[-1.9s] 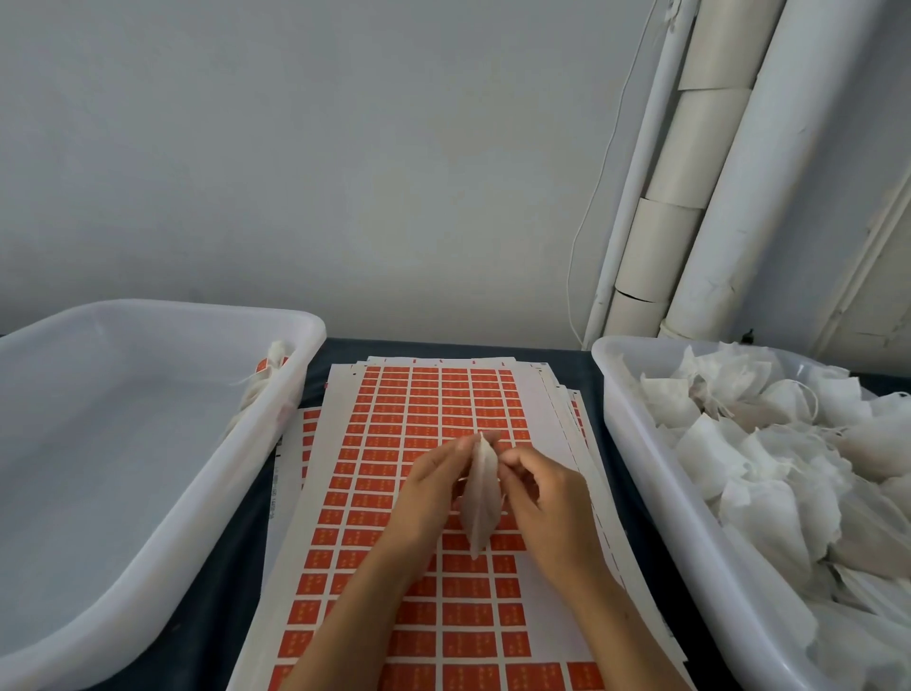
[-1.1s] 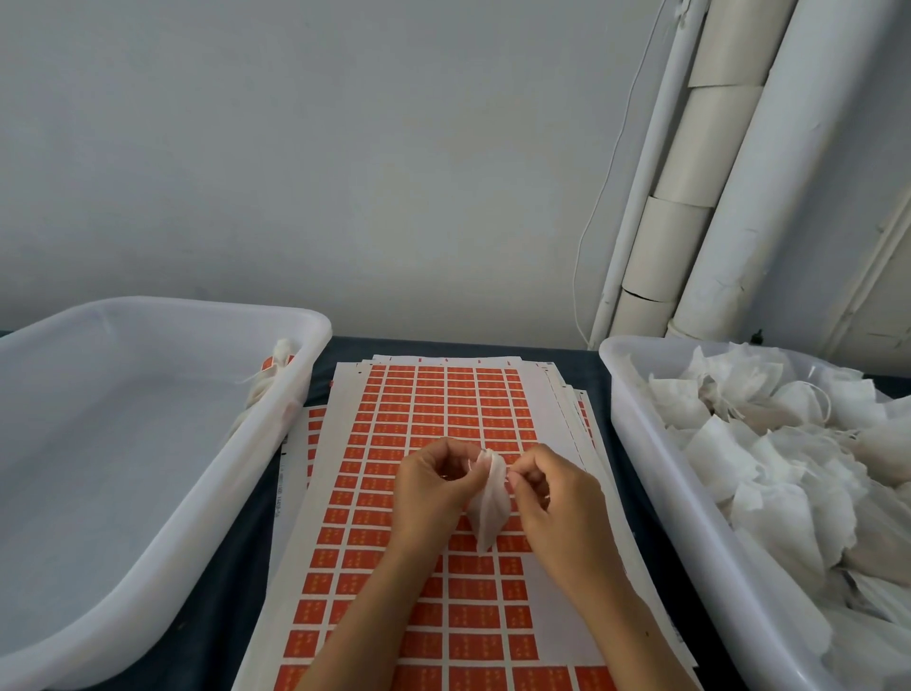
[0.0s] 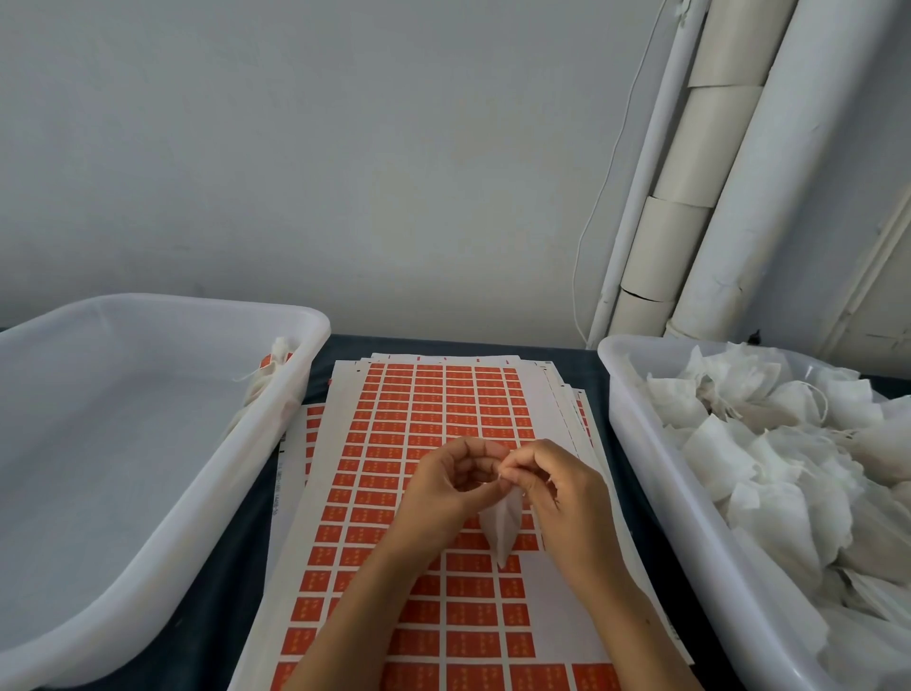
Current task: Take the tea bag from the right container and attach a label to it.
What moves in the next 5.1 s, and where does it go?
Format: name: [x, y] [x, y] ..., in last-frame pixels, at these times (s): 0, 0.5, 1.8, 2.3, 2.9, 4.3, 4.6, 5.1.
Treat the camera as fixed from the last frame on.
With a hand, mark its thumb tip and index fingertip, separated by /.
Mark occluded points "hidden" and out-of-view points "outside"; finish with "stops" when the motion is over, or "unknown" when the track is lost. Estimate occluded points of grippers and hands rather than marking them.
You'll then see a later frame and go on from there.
white drawstring tea bag: [501, 521] [498, 522] [499, 509] [493, 505] [490, 505] [466, 510] [469, 518] [470, 521]
left hand: [514, 482]/[513, 455] [504, 486]/[498, 460] [503, 479]/[510, 480] [519, 472]/[514, 456] [503, 460]/[519, 479] [479, 458]/[478, 496] [486, 464]/[486, 497] [489, 470]/[486, 499]
right hand: [500, 469]/[497, 470] [509, 459]/[496, 452] [509, 463]/[505, 466] [510, 456]/[511, 458] [526, 450]/[527, 447] [554, 508]/[553, 502] [548, 547]/[536, 515] [536, 530]/[556, 537]

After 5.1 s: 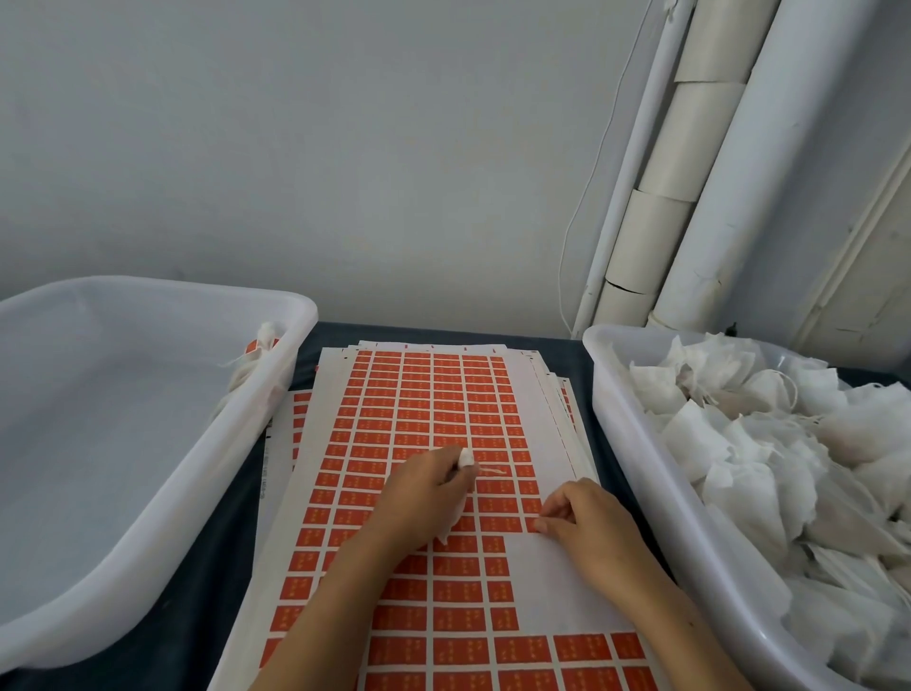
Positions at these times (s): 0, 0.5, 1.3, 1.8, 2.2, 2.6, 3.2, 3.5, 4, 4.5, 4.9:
right hand: [521, 512]/[540, 517] [504, 510]/[524, 496] [527, 550]/[520, 503] [520, 533]/[508, 489] [523, 538]/[510, 492] [559, 628]/[548, 560] [524, 539]/[511, 496] [523, 538]/[513, 490] [521, 542]/[510, 491] [520, 552]/[497, 509] [501, 534]/[491, 480]

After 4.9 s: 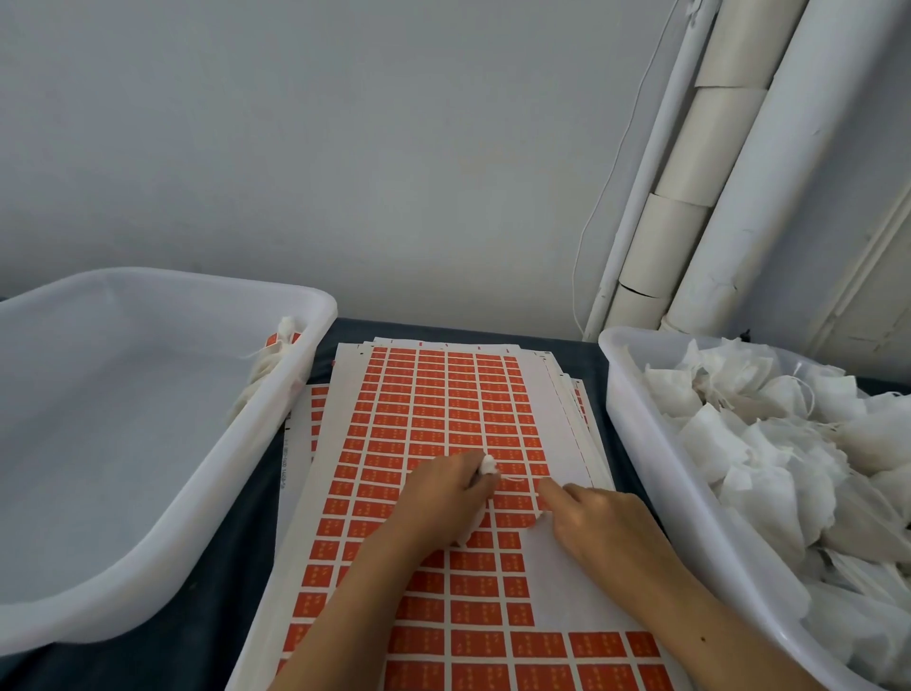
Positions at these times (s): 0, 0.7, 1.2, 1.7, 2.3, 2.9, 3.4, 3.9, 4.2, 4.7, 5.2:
white drawstring tea bag: [478, 509] [475, 504] [460, 477] [463, 481] [462, 485] [462, 487] [465, 489] [459, 493] [461, 496] stops
red sticker label: [544, 519] [524, 482] [509, 407] [476, 429] [483, 427] [480, 427] [481, 427] [481, 429] [479, 436] [489, 449] [486, 448]
left hand: [498, 458]/[491, 488] [498, 452]/[494, 475] [461, 414]/[471, 424] [471, 423]/[481, 433] [472, 426]/[483, 436] [478, 427]/[484, 441] [478, 427]/[485, 440] [480, 433]/[486, 441] [485, 439]/[485, 452] [492, 448]/[491, 463] [490, 447]/[489, 462]
right hand: [518, 529]/[508, 476] [527, 473]/[531, 456] [522, 400]/[513, 397] [487, 434]/[482, 431] [482, 435]/[484, 435] [483, 436]/[487, 434] [484, 436]/[486, 434] [483, 438]/[487, 433] [488, 439]/[506, 421] [503, 433]/[501, 448] [499, 432]/[501, 442]

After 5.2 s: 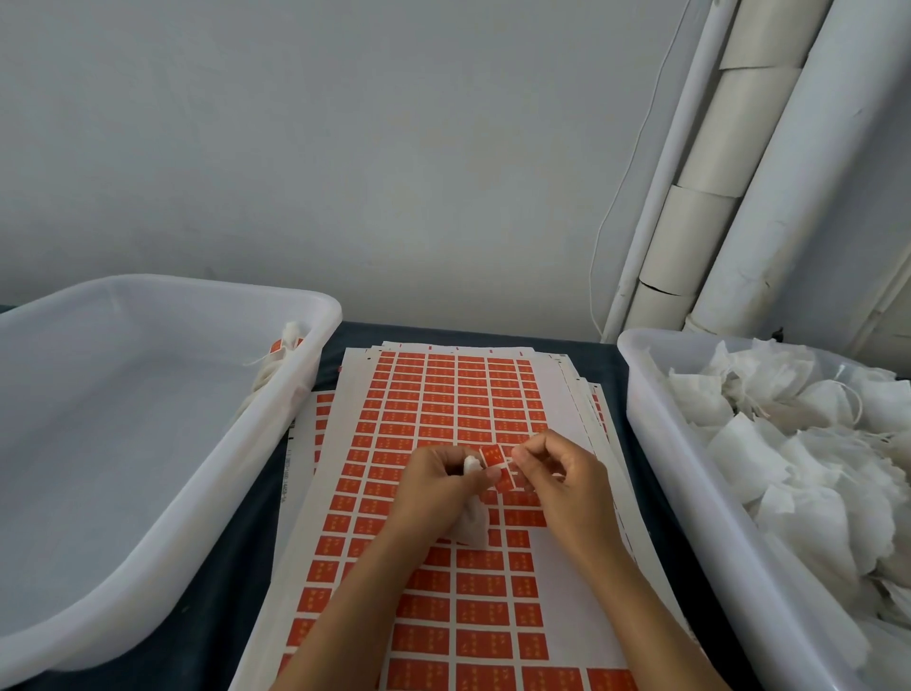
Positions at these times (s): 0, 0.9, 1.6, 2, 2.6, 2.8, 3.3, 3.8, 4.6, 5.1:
white drawstring tea bag: [471, 519] [473, 523] [475, 523] [478, 522] [480, 525] [481, 526] [483, 529] [483, 530] [482, 517] [480, 456]
red sticker label: [495, 462] [507, 473] [502, 461] [509, 466] [513, 467] [514, 466] [504, 460] [502, 470] [509, 488] [516, 440]
left hand: [500, 459]/[499, 476] [498, 437]/[508, 483] [496, 452]/[503, 468] [505, 460]/[508, 472] [506, 466]/[512, 477] [508, 466]/[515, 477] [510, 463]/[508, 476] [507, 475]/[515, 486] [498, 535]/[491, 487] [476, 461]/[472, 456]
right hand: [510, 444]/[512, 455] [518, 456]/[510, 461] [513, 465]/[509, 465] [510, 455]/[512, 461] [512, 454]/[515, 463] [511, 452]/[516, 462] [502, 456]/[506, 429] [502, 458]/[502, 484] [472, 501]/[487, 468] [473, 452]/[485, 428]

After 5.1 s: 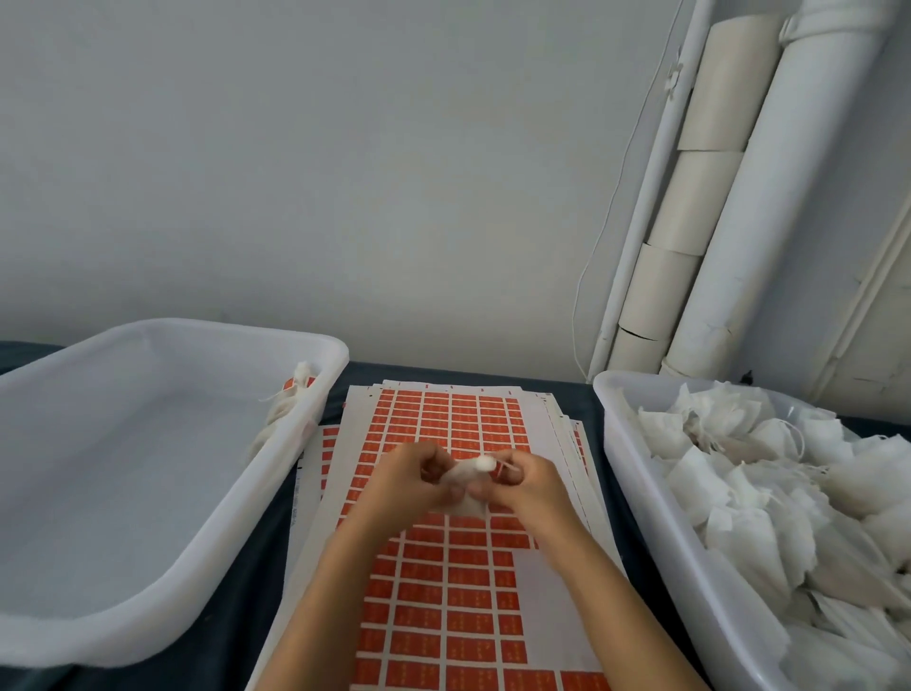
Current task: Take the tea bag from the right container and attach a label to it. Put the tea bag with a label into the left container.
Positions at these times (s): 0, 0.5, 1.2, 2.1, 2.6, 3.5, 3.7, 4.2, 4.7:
white drawstring tea bag: [468, 483] [324, 359] [257, 455] hidden hidden hidden hidden hidden hidden
red sticker label: [500, 469] [363, 351] hidden hidden hidden hidden hidden hidden hidden
white drawstring tea bag: [663, 433] [663, 433] [663, 433] [663, 433] [663, 433] [613, 340] [543, 387] [480, 474] [494, 485]
left hand: [465, 487]/[461, 483] [317, 361]/[315, 347] [238, 467]/[250, 459] [450, 369]/[450, 376] [624, 399]/[621, 407] [619, 310]/[601, 316] [551, 348]/[526, 349] [468, 432]/[463, 450] [483, 448]/[489, 444]
right hand: [462, 479]/[474, 458] [327, 353]/[340, 356] [279, 416]/[281, 415] [515, 348]/[497, 354] [681, 396]/[659, 394] [637, 308]/[639, 312] [568, 360]/[569, 367] [506, 452]/[509, 449] [483, 459]/[482, 454]

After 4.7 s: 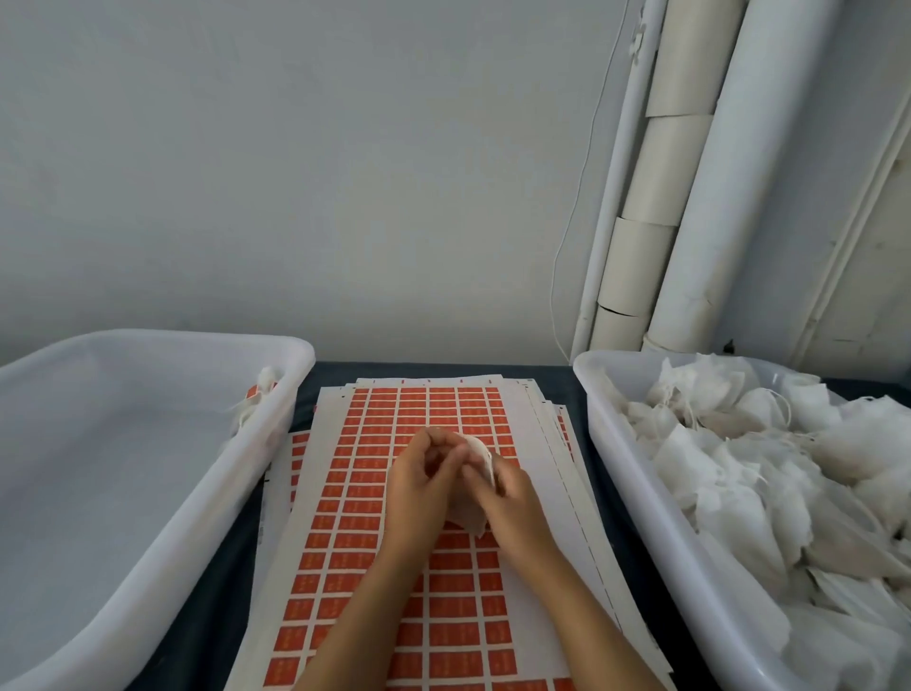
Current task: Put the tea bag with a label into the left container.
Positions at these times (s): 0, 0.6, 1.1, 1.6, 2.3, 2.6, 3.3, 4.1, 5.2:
white drawstring tea bag: [473, 484] [472, 505] [459, 519] [451, 513] [439, 537] [444, 491] [451, 489] [470, 509] [476, 512]
left hand: [460, 445]/[466, 440] [481, 461]/[469, 466] [483, 464]/[486, 468] [467, 455]/[462, 467] [476, 468]/[466, 525] [445, 450]/[478, 457] [453, 458]/[470, 452] [470, 479]/[453, 478] [477, 481]/[475, 466]
right hand: [460, 457]/[459, 451] [490, 459]/[485, 472] [479, 474]/[478, 467] [492, 471]/[510, 471] [492, 468]/[501, 472] [490, 467]/[500, 474] [458, 484]/[457, 474] [465, 474]/[470, 479] [494, 458]/[478, 462]

